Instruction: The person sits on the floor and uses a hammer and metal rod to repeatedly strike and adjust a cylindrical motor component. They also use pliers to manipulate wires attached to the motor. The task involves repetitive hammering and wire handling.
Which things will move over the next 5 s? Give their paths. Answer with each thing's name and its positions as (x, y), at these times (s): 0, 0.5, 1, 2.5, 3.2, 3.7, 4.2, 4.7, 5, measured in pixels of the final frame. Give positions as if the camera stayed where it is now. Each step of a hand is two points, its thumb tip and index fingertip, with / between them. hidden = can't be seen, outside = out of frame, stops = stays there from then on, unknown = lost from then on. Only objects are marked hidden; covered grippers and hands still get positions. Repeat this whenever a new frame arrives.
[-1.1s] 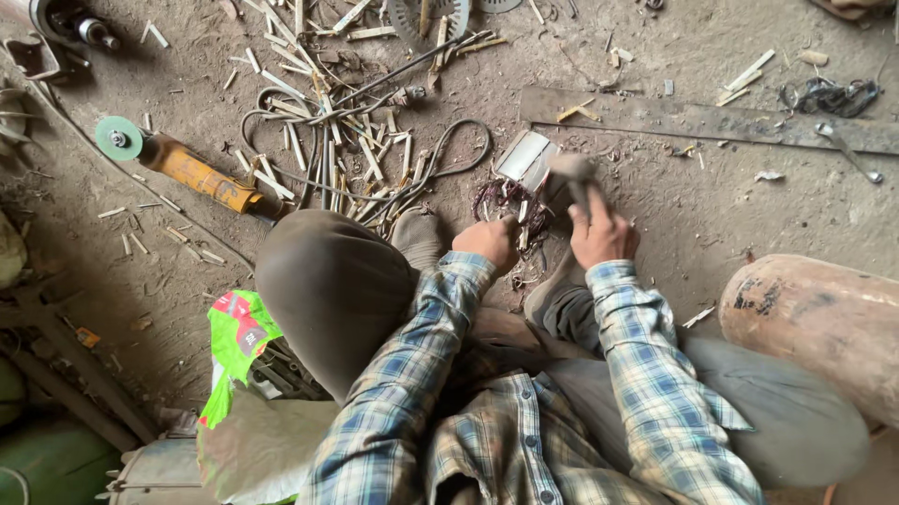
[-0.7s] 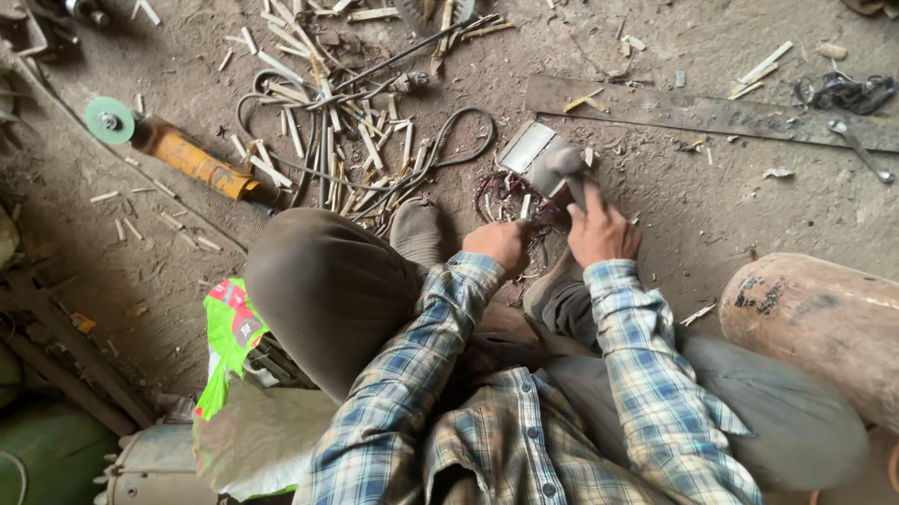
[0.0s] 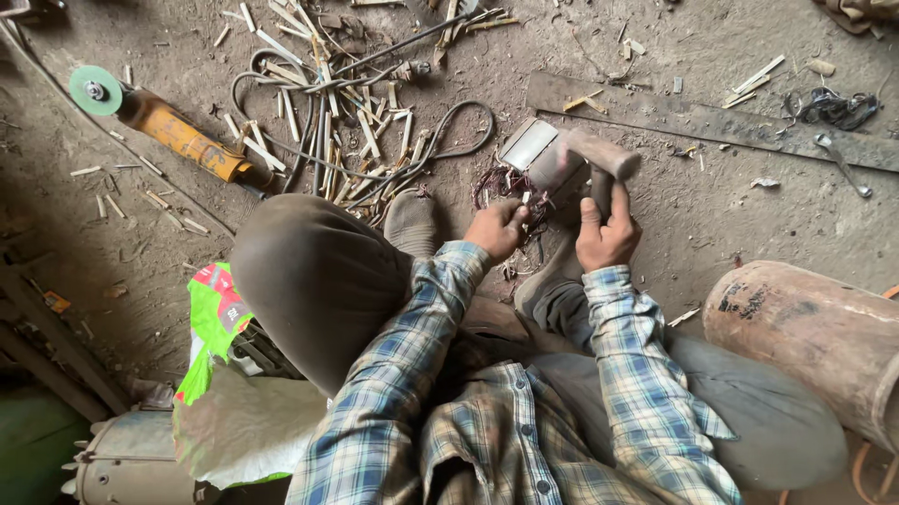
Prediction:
rusty steel hammer: (601, 166) (611, 163) (615, 175) (598, 170) (597, 167) (590, 178) (686, 194) (598, 204) (588, 199)
bundle of reddish copper wire: (511, 192) (518, 194) (517, 199) (507, 197) (503, 191) (500, 191) (536, 177) (551, 143) (542, 167)
left hand: (521, 210)/(527, 217) (521, 214)/(524, 213) (527, 214)/(529, 216) (489, 231)/(486, 237) (484, 234)/(485, 230) (479, 232)/(482, 237) (525, 207)/(530, 188) (534, 238)/(522, 210) (549, 255)/(561, 171)
right hand: (586, 199)/(613, 175) (593, 198)/(622, 175) (594, 207)/(626, 184) (588, 202)/(611, 180) (586, 204)/(606, 187) (585, 205)/(607, 188) (620, 212)/(620, 205) (557, 239)/(559, 232) (557, 248)/(559, 245)

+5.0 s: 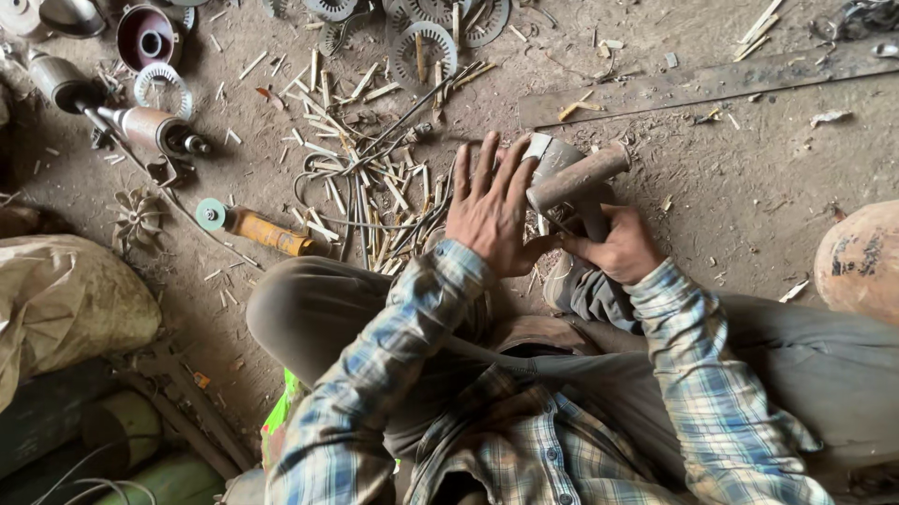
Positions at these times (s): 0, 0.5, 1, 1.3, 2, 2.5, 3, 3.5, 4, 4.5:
rusty steel hammer: (580, 184) (620, 150) (577, 181) (625, 169) (594, 176) (618, 179) (581, 174) (568, 180) (582, 172) (620, 167)
bundle of reddish copper wire: (532, 170) (537, 205) (540, 208) (544, 200) (538, 188) (549, 191) (551, 194) (547, 198) (548, 190) (555, 168)
left hand: (551, 244)/(531, 162) (525, 198)/(519, 201) (530, 213)/(533, 205) (527, 211)/(529, 198) (523, 195)/(524, 194) (536, 198)/(533, 203) (541, 192)/(536, 197) (540, 194)/(531, 193) (538, 190)/(531, 188) (531, 192)/(535, 174)
right hand: (564, 238)/(568, 236) (593, 202)/(599, 202) (589, 200)/(588, 182) (620, 192)/(616, 188) (601, 197)/(607, 188) (610, 194)/(612, 188) (588, 196)/(592, 187) (578, 205)/(585, 191) (591, 193)/(601, 180) (628, 189)/(644, 173)

